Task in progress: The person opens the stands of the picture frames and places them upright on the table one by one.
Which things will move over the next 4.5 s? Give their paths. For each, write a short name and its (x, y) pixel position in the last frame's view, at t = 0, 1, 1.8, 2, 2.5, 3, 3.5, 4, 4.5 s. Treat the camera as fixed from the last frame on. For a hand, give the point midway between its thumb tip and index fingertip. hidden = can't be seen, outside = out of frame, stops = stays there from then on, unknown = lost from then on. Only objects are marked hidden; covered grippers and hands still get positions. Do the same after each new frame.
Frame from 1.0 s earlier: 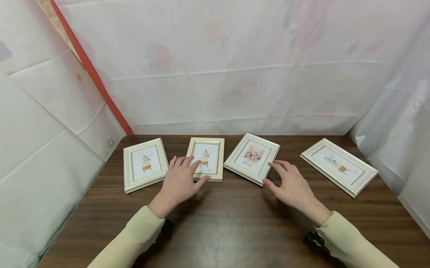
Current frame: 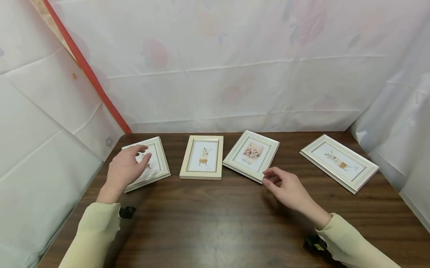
white picture frame with plant print: (146, 162) (146, 162) (146, 162) (145, 162) (145, 162) (141, 161) (138, 160) stops
left hand: (142, 151) (120, 147) (118, 152) (117, 152) (115, 150) (110, 147) (105, 142) (104, 139) (103, 133)
right hand: (258, 178) (253, 193) (251, 199) (253, 197) (259, 190) (270, 182) (284, 173) (299, 167) (299, 169)

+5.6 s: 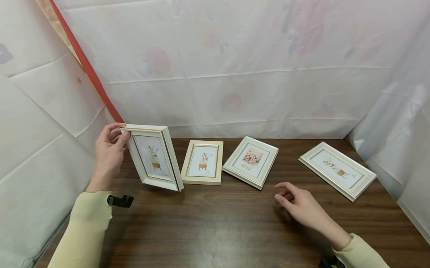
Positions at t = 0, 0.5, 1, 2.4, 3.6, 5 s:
white picture frame with plant print: (153, 159) (167, 162) (179, 172) (200, 184) (201, 185) (198, 177)
left hand: (120, 127) (139, 128) (154, 131) (185, 136) (187, 137) (179, 135)
right hand: (270, 192) (260, 200) (254, 207) (215, 188) (208, 185) (222, 181)

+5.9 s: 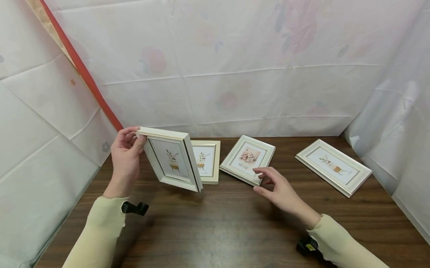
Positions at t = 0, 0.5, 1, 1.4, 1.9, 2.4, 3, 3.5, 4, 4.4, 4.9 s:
white picture frame with plant print: (171, 160) (151, 156) (142, 148) stops
left hand: (135, 131) (111, 133) (103, 129) (106, 128) (108, 128) (95, 127) (118, 128) (151, 130) (173, 133) (185, 136) (185, 141)
right hand: (248, 179) (265, 177) (262, 184) (259, 189) (256, 192) (264, 184) (282, 172) (282, 172) (271, 182) (266, 188) (266, 189)

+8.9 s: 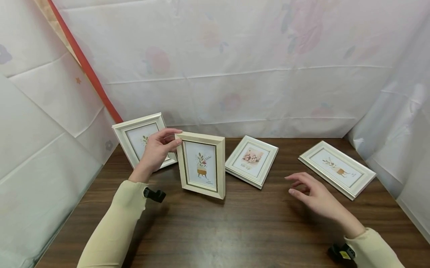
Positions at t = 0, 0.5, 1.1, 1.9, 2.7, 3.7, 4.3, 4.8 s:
beige picture frame with plant print: (201, 165) (203, 168) (204, 178) (204, 184) (208, 185) (213, 187) stops
left hand: (176, 136) (175, 136) (177, 137) (183, 138) (188, 139) (193, 141) stops
right hand: (282, 185) (274, 193) (263, 206) (266, 199) (244, 191) (215, 191) (217, 191) (226, 187)

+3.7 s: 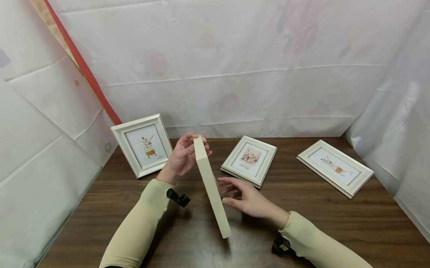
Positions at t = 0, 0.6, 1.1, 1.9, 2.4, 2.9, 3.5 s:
beige picture frame with plant print: (212, 187) (211, 188) (210, 189) (210, 188) (207, 171) (203, 159) (199, 146)
left hand: (191, 141) (191, 141) (192, 143) (191, 143) (180, 135) (174, 130) (171, 122)
right hand: (214, 191) (216, 190) (225, 186) (229, 186) (250, 182) (272, 181) (273, 184)

